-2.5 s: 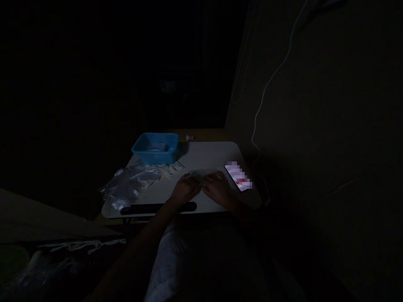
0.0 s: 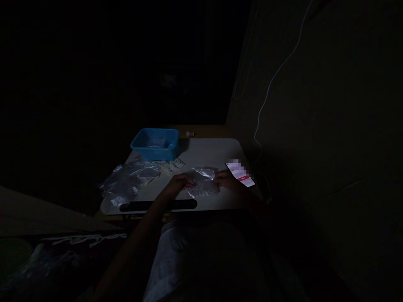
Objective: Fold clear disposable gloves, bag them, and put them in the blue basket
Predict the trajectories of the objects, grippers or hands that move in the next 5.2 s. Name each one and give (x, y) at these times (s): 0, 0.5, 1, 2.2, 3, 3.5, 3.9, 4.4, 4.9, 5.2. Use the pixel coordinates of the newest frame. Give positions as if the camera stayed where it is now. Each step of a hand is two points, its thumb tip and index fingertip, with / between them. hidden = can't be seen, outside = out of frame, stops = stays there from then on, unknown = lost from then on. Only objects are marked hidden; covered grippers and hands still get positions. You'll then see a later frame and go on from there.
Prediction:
left hand: (191, 179)/(191, 181) (186, 179)/(190, 179) (205, 187)/(205, 174) (217, 186)/(213, 175) (216, 186)/(211, 177) (210, 186)/(204, 176) (205, 185)/(200, 175) (201, 185)/(197, 176) (196, 186)/(191, 175) (195, 186)/(190, 175)
right hand: (212, 180)/(213, 180) (218, 177)/(212, 177) (207, 188)/(206, 176) (207, 195)/(208, 177) (208, 195)/(208, 178) (206, 195)/(210, 178) (204, 195)/(210, 177) stops

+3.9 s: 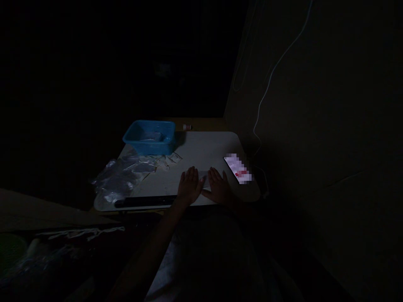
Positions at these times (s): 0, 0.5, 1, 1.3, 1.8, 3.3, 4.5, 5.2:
left hand: (202, 179)/(197, 170) (198, 180)/(194, 170) (193, 180)/(188, 169) (193, 180)/(187, 170) (190, 179)/(184, 169) (203, 181)/(199, 171) (193, 181)/(186, 170) (193, 182)/(183, 171)

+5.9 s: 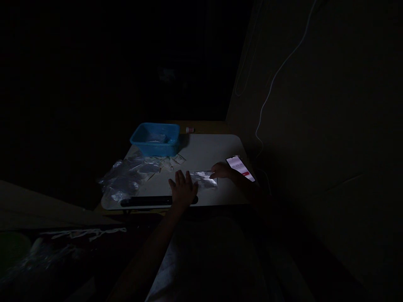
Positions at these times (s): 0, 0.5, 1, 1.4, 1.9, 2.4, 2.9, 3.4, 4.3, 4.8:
clear disposable plastic glove: (203, 180) (205, 176) (205, 171) (202, 172) (201, 171) (201, 178) (202, 178) (201, 177) stops
left hand: (196, 183)/(187, 172) (191, 180)/(186, 171) (201, 171)/(199, 174) (198, 169)/(197, 171) (196, 172)/(197, 172) (193, 174)/(195, 176) (197, 180)/(200, 171) (195, 183)/(193, 172) (195, 184)/(196, 172) (194, 185)/(196, 173)

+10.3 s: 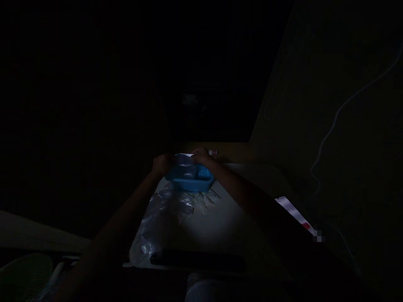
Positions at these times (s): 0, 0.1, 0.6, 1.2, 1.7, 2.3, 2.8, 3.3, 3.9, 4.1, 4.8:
clear disposable plastic glove: (183, 161) (182, 164) (186, 170) (184, 171) (185, 172) (188, 172) stops
clear disposable plastic glove: hidden hidden hidden hidden hidden hidden hidden (182, 214) (212, 211) (230, 210) (242, 217)
left hand: (175, 162)/(176, 159) (174, 164)/(176, 162) (177, 172)/(180, 169) (180, 174)/(181, 169) (181, 174)/(183, 167) (179, 165)/(180, 164) (169, 189)/(172, 184) (179, 208)/(179, 200) (211, 205)/(208, 202) (232, 208)/(228, 207) unknown
right hand: (192, 157)/(189, 155) (191, 160)/(188, 158) (191, 163)/(191, 163) (191, 173)/(190, 169) (190, 175)/(192, 173) (193, 166)/(193, 165) (189, 191)/(187, 189) (194, 213)/(193, 215) (223, 211)/(218, 201) (237, 208)/(234, 199) (255, 215)/(249, 205)

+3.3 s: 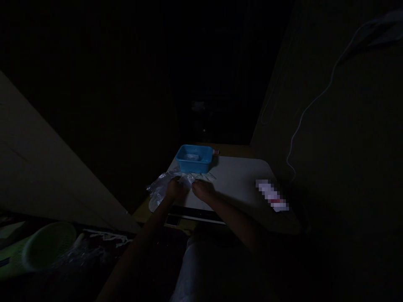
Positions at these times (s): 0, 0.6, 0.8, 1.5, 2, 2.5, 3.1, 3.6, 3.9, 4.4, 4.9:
clear disposable plastic glove: (186, 188) (208, 183) (221, 183) (230, 190) (232, 193) (235, 190) (238, 201) (245, 202) (240, 199) (235, 196) (231, 196)
left hand: (183, 184)/(184, 179) (207, 177)/(206, 177) (221, 179)/(219, 180) unknown
right hand: (194, 187)/(194, 190) (216, 184)/(213, 178) (226, 183)/(225, 178) (239, 189)/(236, 183) (239, 188)/(236, 189) (250, 181)/(247, 183) (261, 192)/(258, 193) (264, 194)/(261, 195) (268, 191)/(265, 192) (253, 207)/(245, 200) (244, 204)/(243, 194)

